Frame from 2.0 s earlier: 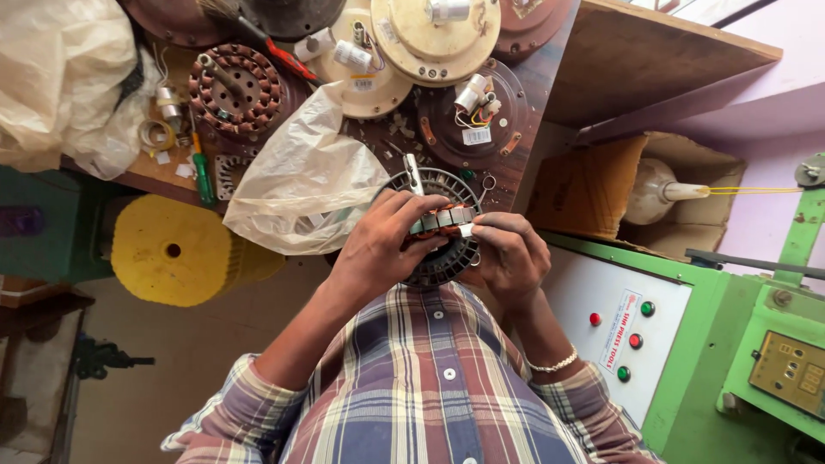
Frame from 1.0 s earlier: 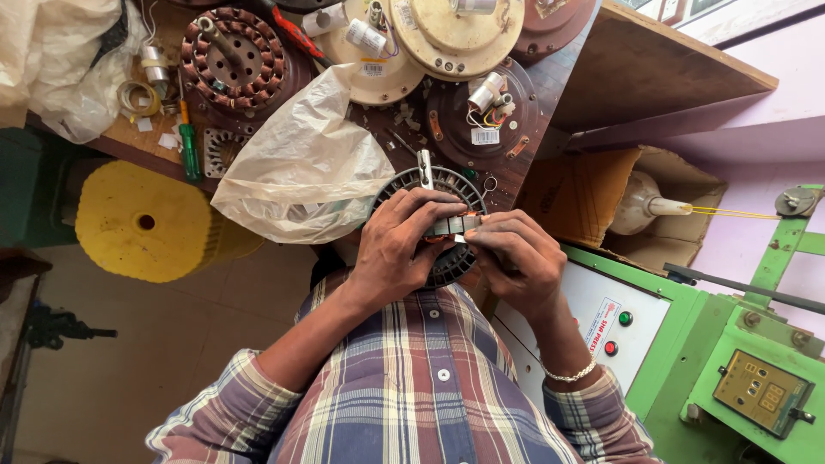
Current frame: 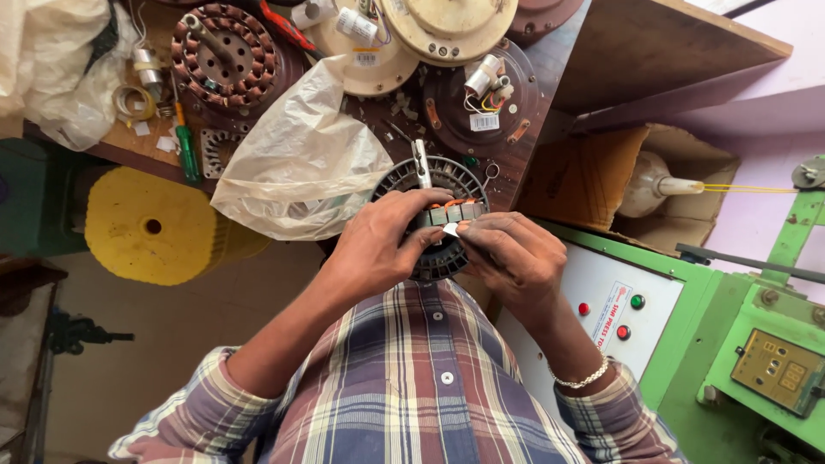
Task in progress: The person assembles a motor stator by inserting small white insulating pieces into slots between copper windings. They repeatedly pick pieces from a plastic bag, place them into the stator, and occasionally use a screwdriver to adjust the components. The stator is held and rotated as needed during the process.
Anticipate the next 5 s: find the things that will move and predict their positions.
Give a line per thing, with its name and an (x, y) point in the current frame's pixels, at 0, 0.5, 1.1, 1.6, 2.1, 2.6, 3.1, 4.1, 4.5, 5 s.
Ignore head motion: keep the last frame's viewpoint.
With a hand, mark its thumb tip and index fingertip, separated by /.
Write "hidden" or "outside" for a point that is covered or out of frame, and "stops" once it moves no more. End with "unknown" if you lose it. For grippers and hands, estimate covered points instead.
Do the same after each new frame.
copper-wound stator with steel shaft: (436, 217) (428, 213) (423, 220) (426, 214) (429, 209) (430, 212) (433, 216) (437, 205) (446, 220) (432, 194)
left hand: (438, 235)/(446, 197) (432, 231)/(441, 192) (433, 244)/(433, 189) (439, 225)/(425, 190) (443, 217)/(428, 189) (445, 219)/(427, 195) (446, 237)/(438, 187) (446, 222)/(459, 180) (446, 247)/(452, 198) (297, 189)/(298, 183)
right hand: (456, 242)/(466, 228) (467, 244)/(449, 221) (446, 234)/(447, 214) (443, 230)/(449, 187) (448, 224)/(450, 183) (451, 225)/(450, 188) (453, 229)/(457, 191) (476, 225)/(464, 217) (475, 239)/(468, 226) (542, 226)/(530, 218)

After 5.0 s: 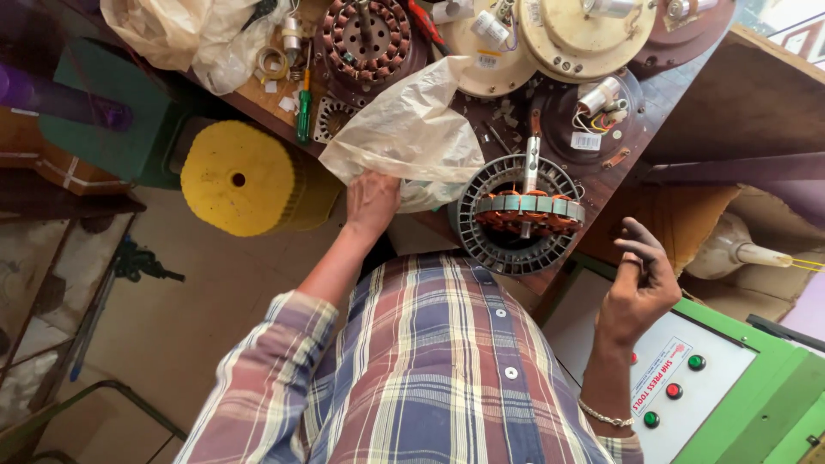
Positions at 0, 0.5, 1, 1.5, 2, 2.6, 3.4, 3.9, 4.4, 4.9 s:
small white insulating piece: hidden hidden (449, 236) (502, 255) (515, 253) (528, 252) (530, 256) (531, 259) (533, 267) hidden
left hand: (393, 177)/(394, 171) (397, 153)/(397, 150) (440, 233)/(442, 228) (496, 258)/(500, 251) (505, 252)/(510, 249) (521, 250)/(519, 253) (536, 256)/(545, 238) (524, 262)/(530, 251) (526, 271)/(521, 267) (522, 265)/(518, 259)
right hand: (631, 253)/(620, 243) (634, 254)/(624, 243) (557, 272)/(543, 260) (510, 260)/(513, 249) (523, 260)/(529, 249) (532, 262)/(541, 250) (543, 250)/(551, 239) (533, 263)/(540, 253) (542, 272)/(551, 263) (526, 264)/(529, 257)

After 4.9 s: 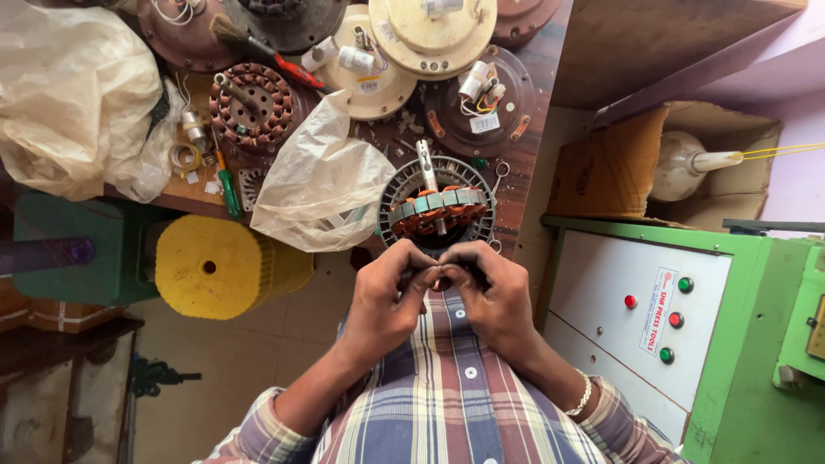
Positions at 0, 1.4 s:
left hand: (437, 271)/(430, 267) (442, 252)/(436, 207)
right hand: (443, 268)/(445, 259) (489, 213)/(493, 205)

